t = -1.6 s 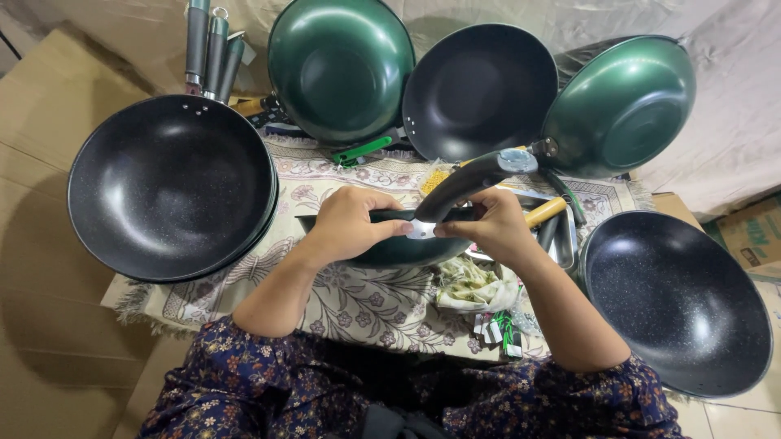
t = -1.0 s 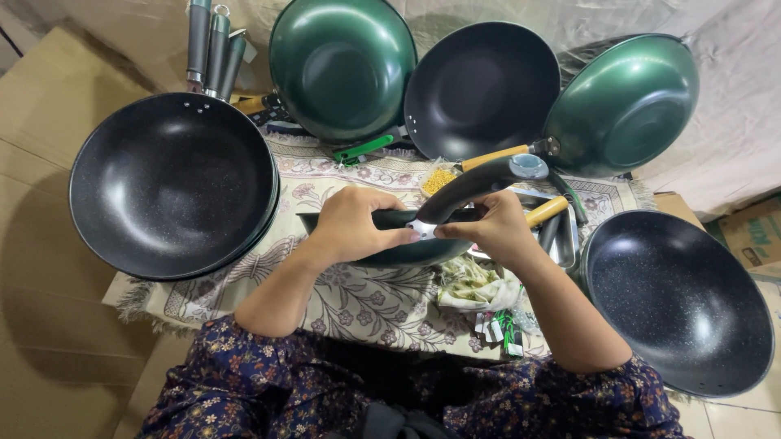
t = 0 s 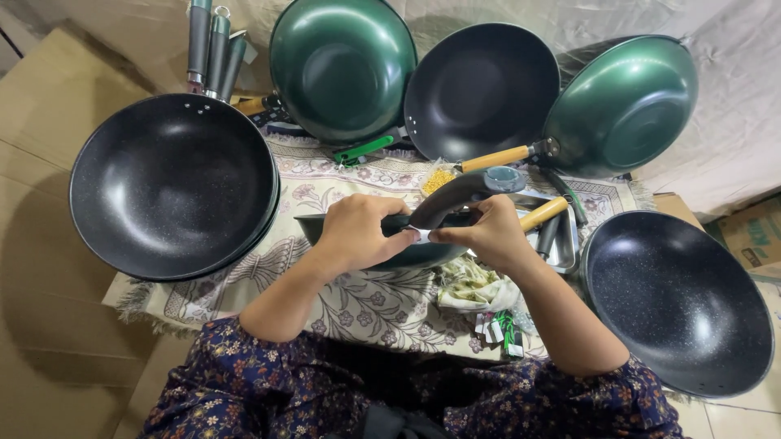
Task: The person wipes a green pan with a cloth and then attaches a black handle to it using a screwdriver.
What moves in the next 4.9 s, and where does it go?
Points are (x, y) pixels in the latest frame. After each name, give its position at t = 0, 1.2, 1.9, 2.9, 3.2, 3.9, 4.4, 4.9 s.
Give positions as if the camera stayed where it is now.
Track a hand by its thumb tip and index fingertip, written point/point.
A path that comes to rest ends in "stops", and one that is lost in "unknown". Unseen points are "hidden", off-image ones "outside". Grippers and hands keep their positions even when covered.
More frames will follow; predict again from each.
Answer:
black curved pan handle: (465, 193) (463, 185) (474, 190) (467, 179) (465, 179) (457, 189) (461, 218) (462, 233)
small silver screw: hidden hidden hidden hidden hidden (523, 250) (459, 193) hidden
left hand: (416, 232)/(405, 227) (417, 228)/(411, 223) (423, 232)/(415, 225) (424, 226)/(412, 219) (422, 227)/(411, 219) (415, 233)/(409, 227) (413, 245)/(410, 240) (410, 252)/(406, 246)
right hand: (430, 238)/(434, 208) (428, 228)/(434, 203) (461, 237)/(468, 208) (514, 297)/(512, 294) (511, 302)/(513, 297) (529, 256)/(528, 242) (456, 197)/(462, 189) (415, 231)/(415, 231)

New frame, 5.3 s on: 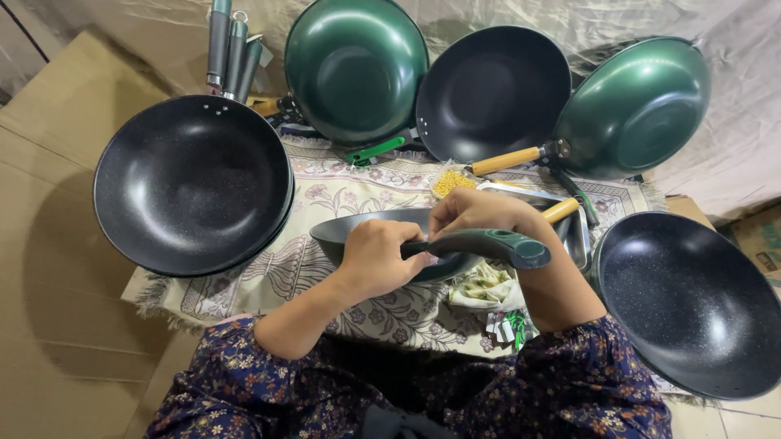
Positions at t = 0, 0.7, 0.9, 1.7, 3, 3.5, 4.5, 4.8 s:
black curved pan handle: (483, 243) (495, 251) (501, 257) (492, 231) (495, 229) (494, 229) (488, 217) (488, 213)
left hand: (428, 256)/(419, 251) (434, 258)/(425, 255) (437, 261)/(429, 258) (433, 249)/(425, 248) (435, 248)/(428, 247) (435, 248)/(427, 247) (432, 242)/(420, 243) (433, 240)/(421, 241)
right hand: (433, 246)/(433, 248) (435, 257)/(434, 259) (435, 269)/(435, 267) (432, 253)/(428, 253) (433, 253)/(431, 255) (432, 253)/(431, 255) (436, 226)/(432, 241) (462, 246)/(431, 223)

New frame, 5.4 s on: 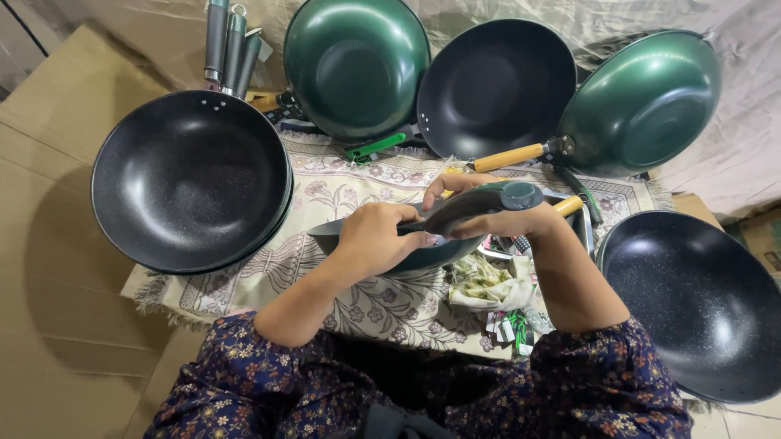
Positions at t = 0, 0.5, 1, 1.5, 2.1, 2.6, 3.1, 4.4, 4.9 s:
green pan: (400, 246) (401, 250) (417, 246) (420, 246) (419, 242) (420, 242) (421, 242) (417, 248) (407, 245)
black curved pan handle: (478, 201) (478, 189) (471, 171) (465, 166) (461, 163) (464, 164) (465, 162) (469, 168) (479, 170)
small silver nut: hidden hidden hidden hidden hidden hidden (540, 290) (471, 235) (440, 228)
left hand: (427, 235)/(417, 236) (429, 230)/(420, 239) (434, 226)/(427, 231) (433, 223)/(427, 227) (432, 221)/(426, 223) (431, 219)/(424, 229) stops
right hand: (447, 237)/(424, 211) (440, 235)/(428, 206) (509, 199)/(519, 182) (551, 301)/(545, 295) (551, 300)/(548, 300) (550, 294)/(548, 295) (551, 294)/(543, 293) (469, 240)/(476, 231) (442, 238)/(438, 237)

